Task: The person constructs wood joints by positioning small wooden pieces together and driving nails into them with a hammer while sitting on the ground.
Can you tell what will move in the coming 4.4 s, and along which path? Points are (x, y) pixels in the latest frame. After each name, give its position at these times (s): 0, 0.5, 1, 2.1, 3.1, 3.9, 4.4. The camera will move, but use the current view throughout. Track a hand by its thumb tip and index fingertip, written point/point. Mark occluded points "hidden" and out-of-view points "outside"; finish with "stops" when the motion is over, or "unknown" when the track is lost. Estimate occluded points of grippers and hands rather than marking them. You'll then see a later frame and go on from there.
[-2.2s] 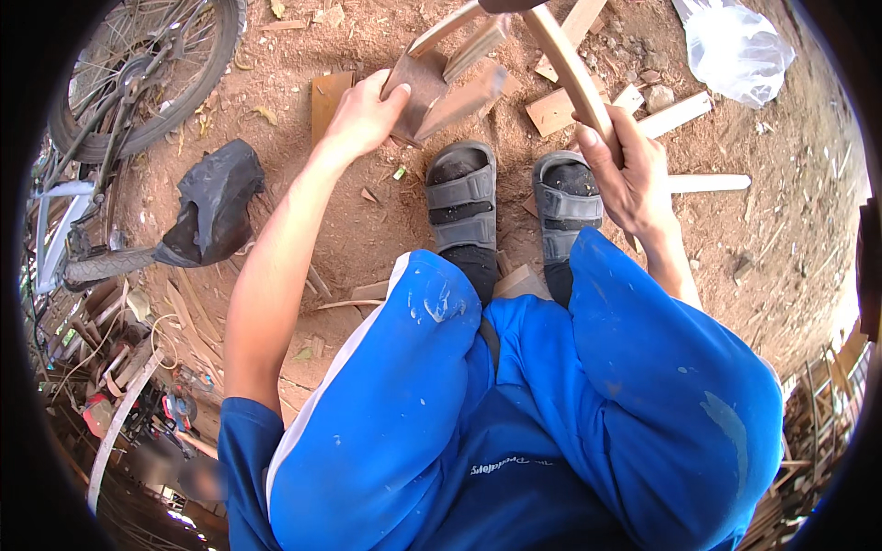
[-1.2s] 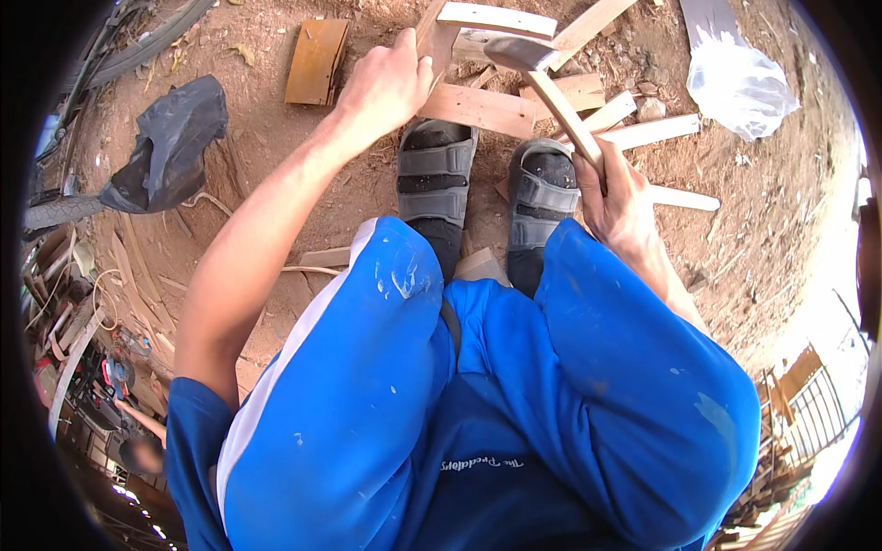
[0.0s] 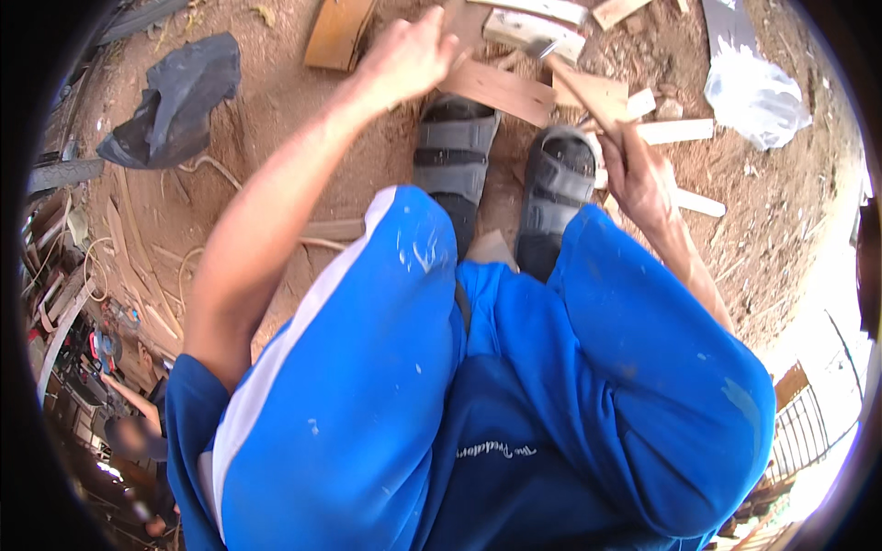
hammer with wooden handle: (590, 102) (594, 110) (631, 99) (546, 84) (550, 28) (549, 55) (551, 53)
small wooden stool assembly: (488, 50) (487, 55) (477, 58) (447, 51) (459, 26) (458, 38) (462, 37)
left hand: (453, 37)/(435, 10) (454, 33)/(436, 20) (465, 32)/outside outside/(449, 13) outside outside outside
right hand: (606, 137)/(614, 128) (610, 136)/(614, 132) (619, 132)/(617, 141) (543, 120)/(561, 121) (552, 51)/(565, 58) (547, 80)/(562, 84) (543, 75)/(562, 82)

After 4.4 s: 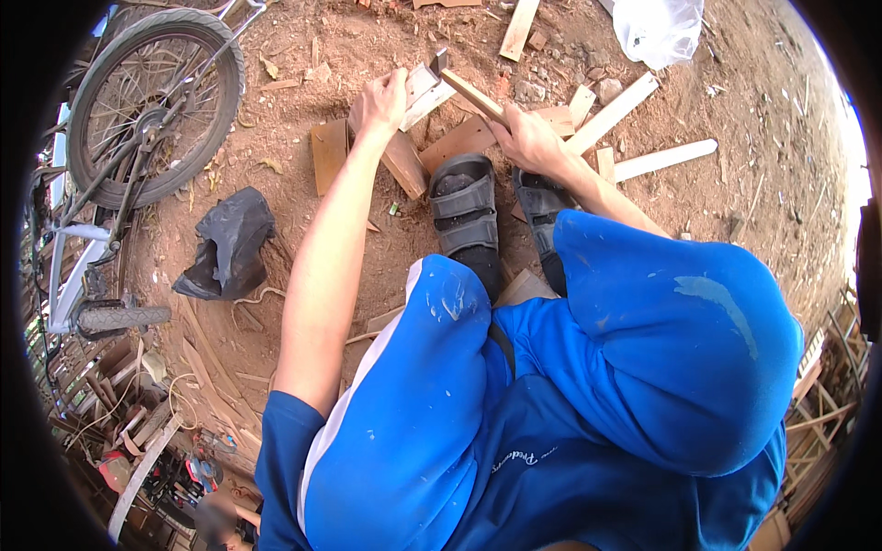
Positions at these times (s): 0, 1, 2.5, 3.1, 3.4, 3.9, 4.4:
hammer with wooden handle: (487, 106) (509, 118) (487, 103) (465, 122) (461, 106) (474, 123) (452, 116)
small wooden stool assembly: (419, 129) (428, 147) (405, 151) (401, 152) (393, 154) (403, 150) (382, 167)
left hand: (397, 66)/(404, 89) (423, 85)/(418, 100) (376, 107)/(383, 122) (369, 113)/(373, 126) (354, 121)/(363, 136) (358, 117)/(365, 130) (344, 135)/(353, 147)
right hand: (491, 127)/(508, 124) (518, 150)/(529, 150) (492, 131)/(508, 134) (477, 144)/(495, 143) (468, 133)/(490, 136) (474, 139)/(492, 139) (466, 135)/(486, 132)

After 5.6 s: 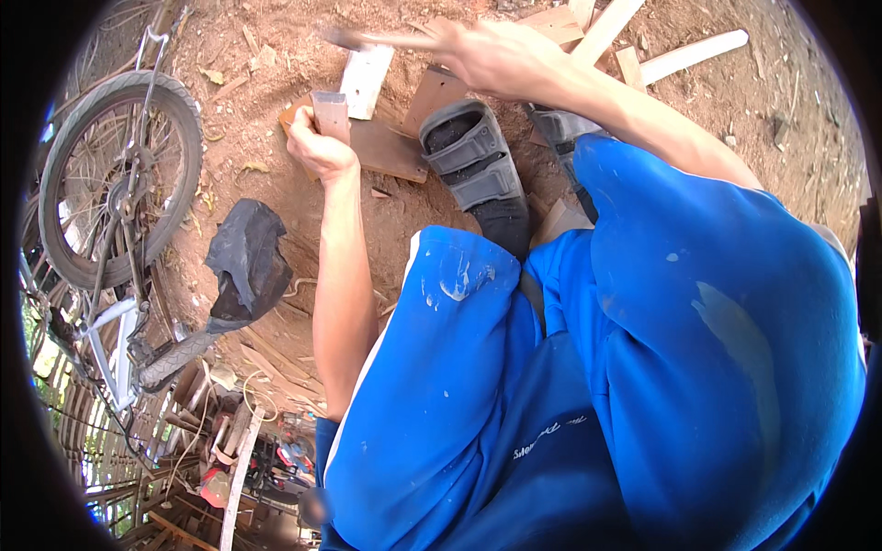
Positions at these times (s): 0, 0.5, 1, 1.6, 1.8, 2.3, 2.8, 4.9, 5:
hammer with wooden handle: (420, 44) (409, 34) (428, 39) (409, 46) (340, 39) (408, 41) (440, 13) outside outside
small wooden stool assembly: (372, 124) (373, 129) (375, 124) (371, 126) (365, 132) (371, 130) (377, 121) (413, 60) (411, 63)
left hand: (291, 118)/(320, 118) (281, 127)/(307, 127) (280, 129)/(312, 113) (281, 132)/(310, 106) (276, 143)/(305, 112) (280, 136)/(310, 112) (369, 131)/(319, 120) (413, 117)/(404, 55) (411, 121)/(395, 69)
right hand: (432, 58)/(456, 49) (410, 55)/(436, 44) (423, 49)/(455, 42) (435, 59)/(453, 52) (394, 60)/(430, 50) (423, 52)/(452, 47) (451, 37)/(478, 36) (583, 28)/(600, 52) outside

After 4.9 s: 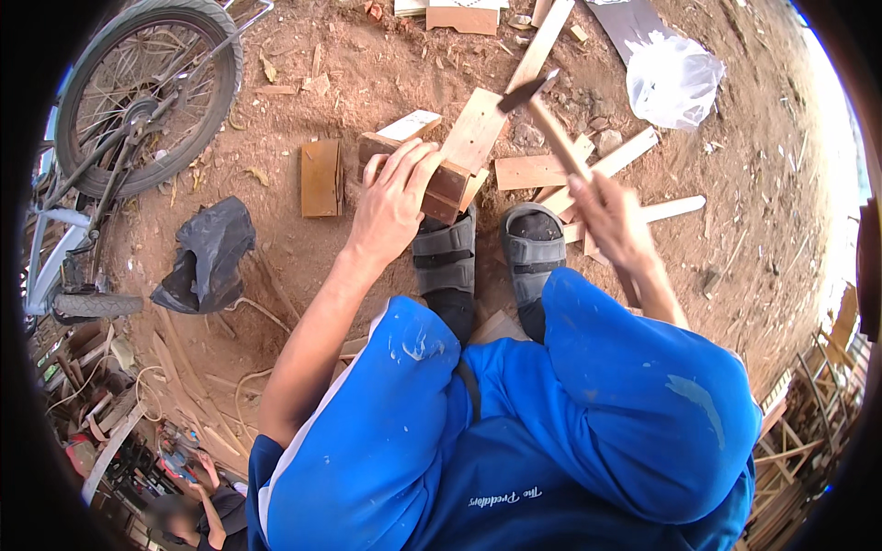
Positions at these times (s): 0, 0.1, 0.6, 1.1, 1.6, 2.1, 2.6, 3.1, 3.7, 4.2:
hammer with wooden handle: (566, 152) (624, 107) (602, 103) (610, 89) (584, 134) (582, 141) (556, 138) (523, 149) (508, 150) (508, 144)
small wooden stool assembly: (441, 158) (438, 160) (429, 169) (422, 171) (429, 170) (411, 169) (416, 170) (408, 167) (421, 172) (428, 169)
left hand: (416, 203)/(439, 153) (414, 205)/(427, 160) (413, 211)/(423, 172) (412, 209)/(414, 175) (418, 206)/(422, 175) (399, 210)/(387, 160) (404, 220)/(379, 157) (386, 197)/(369, 137) (389, 184)/(365, 126) (437, 195)/(449, 148)
right hand: (574, 183)/(577, 203) (628, 136)/(612, 162) (599, 137)/(600, 159) (601, 108)/(591, 142) (568, 158)/(563, 166) (571, 151)/(573, 169) (546, 163)/(547, 178) (517, 173)/(522, 160) (483, 171)/(501, 167) (477, 158)/(496, 158)

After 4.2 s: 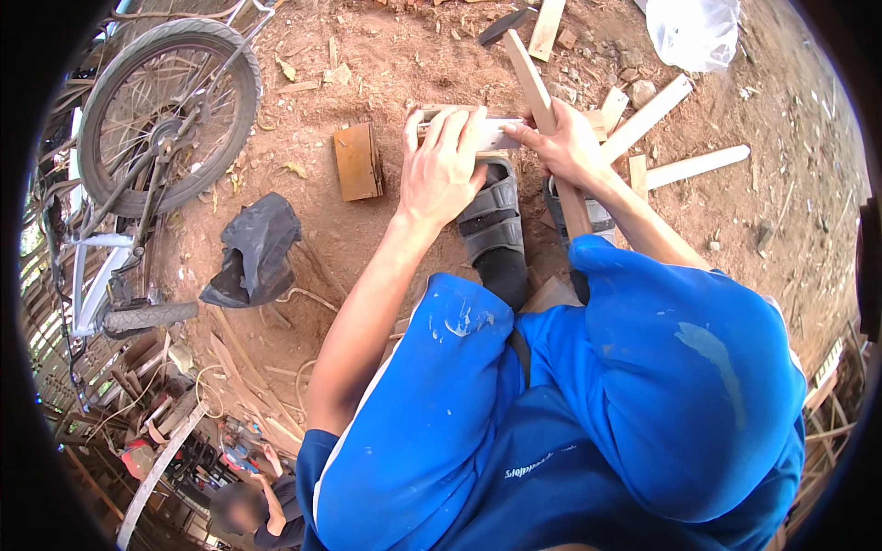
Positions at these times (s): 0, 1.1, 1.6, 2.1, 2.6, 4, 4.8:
hammer with wooden handle: (540, 103) (599, 125) (558, 136) (617, 142) (556, 125) (578, 138) (551, 149)
small wooden stool assembly: (463, 138) (464, 136) (463, 145) (456, 145) (453, 149) (458, 133) (446, 134)
left hand: (477, 162)/(480, 113) (472, 143)/(472, 116) (475, 168)/(471, 148) (476, 172)/(472, 151) (467, 181)/(471, 163) (460, 111)/(463, 90) (437, 138)/(432, 110)
right hand: (510, 121)/(532, 120) (596, 154)/(600, 152) (573, 166)/(587, 165) (601, 161)/(593, 137) (575, 152)/(585, 147) (588, 158)/(603, 167) (568, 171)/(576, 155)

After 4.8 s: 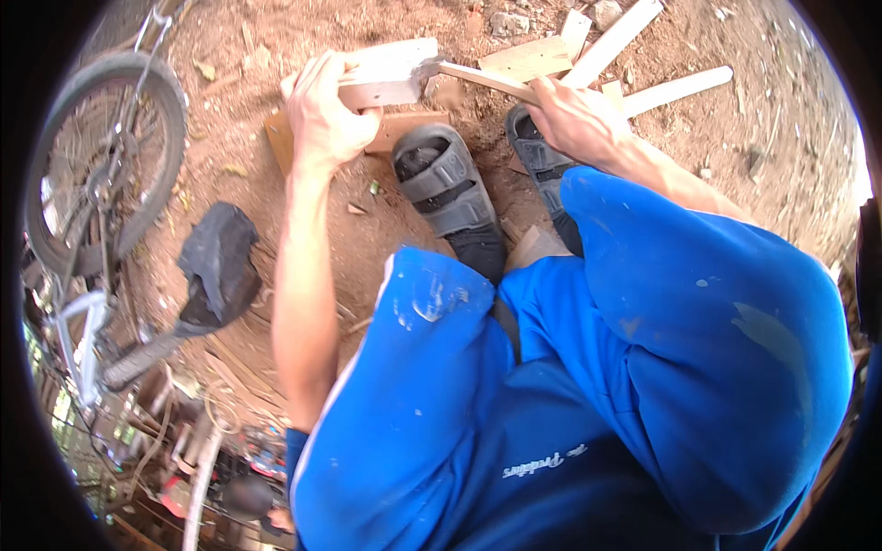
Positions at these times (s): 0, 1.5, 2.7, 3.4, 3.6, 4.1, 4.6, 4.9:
hammer with wooden handle: (507, 85) (457, 73) (469, 26) outside (446, 58) (421, 57) (381, 26) (387, 37)
small wooden stool assembly: (378, 94) (333, 117) (355, 113) (346, 129) (359, 111) (355, 118) stops
left hand: (369, 100)/(356, 70) (326, 146)/(298, 138) (322, 99)/(313, 98) (319, 120)/(306, 125) (336, 107)/(320, 109) (328, 120)/(310, 119) (322, 124)/(304, 123) (323, 130)/(306, 125)
right hand: (531, 107)/(537, 89) (471, 83)/(478, 73) (490, 52)/(510, 59) (458, 36)/(484, 36) (474, 76)/(492, 72) (449, 75)/(468, 68) (407, 60)/(427, 54) (422, 57)/(436, 44)

